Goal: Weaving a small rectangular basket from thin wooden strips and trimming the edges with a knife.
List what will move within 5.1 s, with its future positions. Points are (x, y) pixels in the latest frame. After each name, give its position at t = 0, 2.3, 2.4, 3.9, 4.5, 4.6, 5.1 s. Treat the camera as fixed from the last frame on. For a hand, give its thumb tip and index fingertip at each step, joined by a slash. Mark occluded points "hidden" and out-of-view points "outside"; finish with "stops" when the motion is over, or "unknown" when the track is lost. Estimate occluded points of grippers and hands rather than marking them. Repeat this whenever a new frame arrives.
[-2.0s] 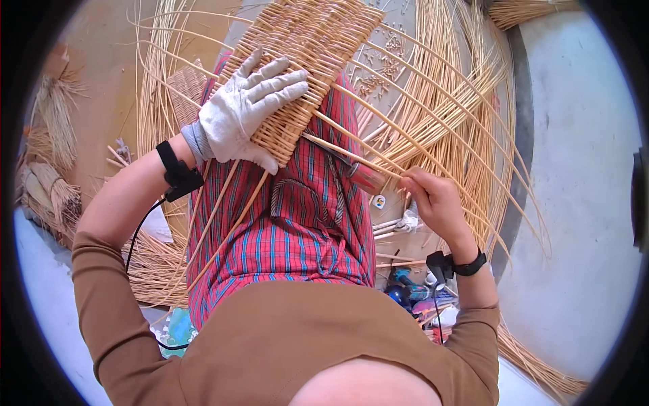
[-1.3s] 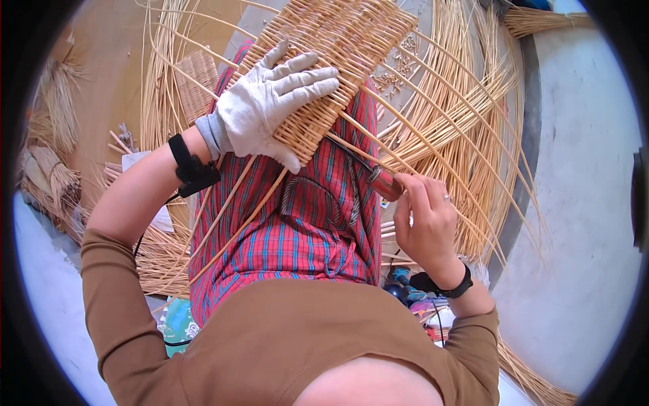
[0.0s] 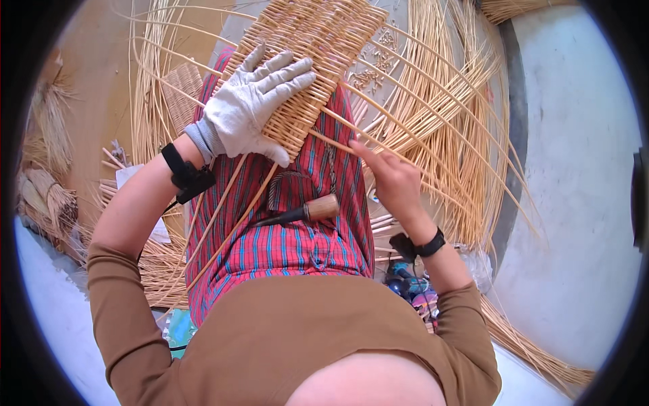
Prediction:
wooden-handled knife: (302, 213) (363, 144) (364, 143) (370, 132) (369, 131) (368, 130) (360, 127)
thin wooden strip: (401, 175) (360, 177) stops
left hand: (283, 165)/(314, 71) (283, 143)/(323, 60) (286, 139)/(324, 58) (292, 148)/(333, 69) (298, 145)/(335, 65) (297, 144)/(334, 64) (299, 137)/(333, 61)
right hand: (374, 166)/(354, 141) (368, 177)/(363, 139) (369, 176)/(363, 141) (382, 156)/(358, 133) (371, 157)/(349, 129) (367, 156)/(346, 127) (361, 148)/(342, 116)

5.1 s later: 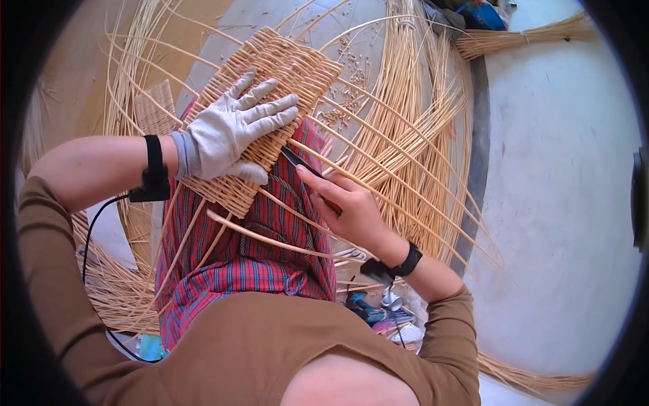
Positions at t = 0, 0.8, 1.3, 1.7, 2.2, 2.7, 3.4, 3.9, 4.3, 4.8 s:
woven rectangular basket base: (256, 120) (262, 118) (267, 121) (265, 122) (264, 122) (261, 121) (264, 121) (262, 119) (265, 118) (267, 127)
wooden-handled knife: (316, 180) (320, 191) (323, 199) (323, 199) (327, 191) (320, 197) (232, 242) stops
thin wooden strip: (383, 198) (376, 211) (359, 208) (374, 213) (377, 207) (384, 208) (383, 209) (372, 209) (367, 213) (312, 215)
thin wooden strip: (401, 181) (401, 181) (401, 181) (401, 181) (401, 181) (401, 181) (401, 181) (401, 181) (401, 181) (386, 206)
curved wooden strip: (304, 251) (304, 251) (304, 251) (304, 251) (304, 251) (303, 207) (300, 198) stops
left hand: (260, 185)/(295, 110) (263, 183)/(288, 98) (263, 181)/(286, 100) (264, 183)/(286, 102) (265, 182)/(291, 108) (264, 183)/(288, 105) (269, 181)/(293, 109) (258, 196)/(293, 119) (264, 190)/(290, 113) (272, 171)/(303, 99)
right hand: (318, 196)/(301, 167) (349, 173)/(329, 159) (373, 195)/(359, 193) (364, 194)/(348, 182) (347, 177)/(316, 182) (312, 205)/(309, 197) (308, 174)/(308, 168) (301, 176)/(300, 177) (289, 179)/(292, 177) (311, 153)/(313, 144)

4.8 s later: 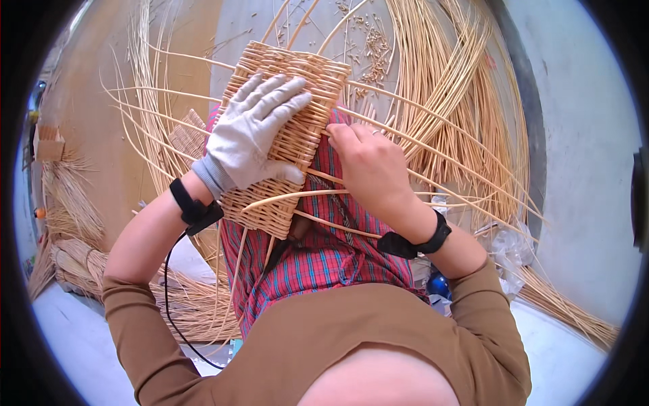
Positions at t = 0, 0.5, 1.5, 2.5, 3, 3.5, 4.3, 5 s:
woven rectangular basket base: (281, 137) (275, 138) (267, 140) (274, 136) (275, 134) (275, 130) (276, 130) (268, 134)
wooden-handled knife: (284, 244) (273, 254) (354, 227) (365, 174) (368, 180) (358, 172) (367, 167) (368, 172)
left hand: (302, 177)/(306, 95) (300, 181)/(311, 97) (299, 184)/(306, 96) (286, 198)/(309, 104) (292, 199)/(310, 107) (299, 196)/(313, 106) (298, 191)/(302, 95) (298, 191)/(300, 94)
right hand: (336, 146)/(335, 136) (302, 251)/(288, 242) (351, 238)/(341, 223) (382, 196)/(365, 174) (383, 206)/(365, 179) (382, 195)/(352, 169) (365, 186)/(348, 156) (388, 214)/(383, 154)

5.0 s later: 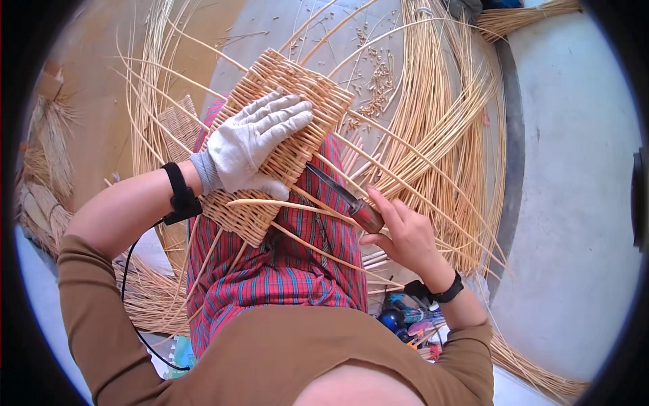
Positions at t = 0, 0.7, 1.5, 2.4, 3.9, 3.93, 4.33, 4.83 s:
wooden-handled knife: (351, 201) (358, 196) (350, 189) (352, 210) (355, 207) (357, 207) (358, 197) (278, 271)
thin wooden strip: (360, 191) (360, 191) (360, 191) (392, 218) stops
left hand: (283, 204)/(309, 112) (285, 201)/(312, 114) (293, 195)/(315, 114) (285, 201)/(312, 117) (287, 197)/(310, 112) stops
right hand: (361, 244)/(370, 187) (360, 234)/(379, 201) (354, 197)/(342, 184) (367, 240)/(379, 205) (376, 227)/(386, 218) (371, 239)/(386, 228) (351, 209)/(359, 218) (316, 279)/(320, 246)

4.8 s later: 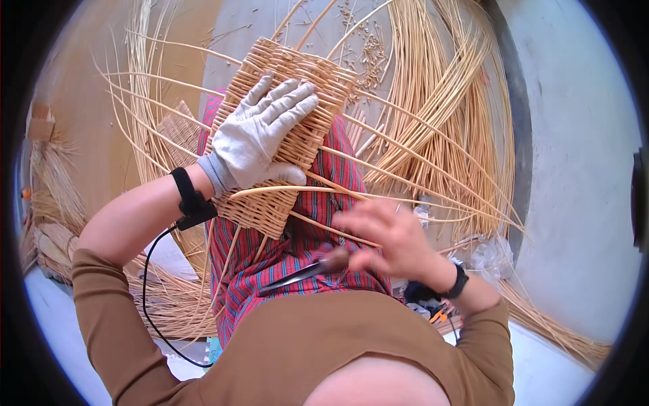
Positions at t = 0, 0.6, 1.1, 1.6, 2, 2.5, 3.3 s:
woven rectangular basket base: (279, 135) (276, 126) (278, 131) (276, 137) (264, 129) (265, 137) (279, 137)
wooden-handled knife: (312, 269) (312, 269) (312, 269) (288, 250) (278, 245) (314, 256) (351, 218)
thin wooden strip: (421, 189) (413, 171) (420, 197) (400, 195) stops
curved wooden strip: (340, 191) (340, 191) (340, 191) (340, 191) (340, 191) (340, 191) (322, 238)
left hand: (303, 180)/(316, 96) (299, 191)/(312, 103) (300, 176)/(301, 89) (262, 161)/(260, 103) (265, 224)/(253, 183) (274, 227)/(259, 161) (274, 201)/(279, 129)
right hand: (341, 261)/(340, 227) (320, 157)/(334, 162) (323, 160)/(336, 162) (320, 250)/(310, 242) (296, 231)/(293, 219) (331, 267)/(322, 247) (359, 238)/(359, 215)

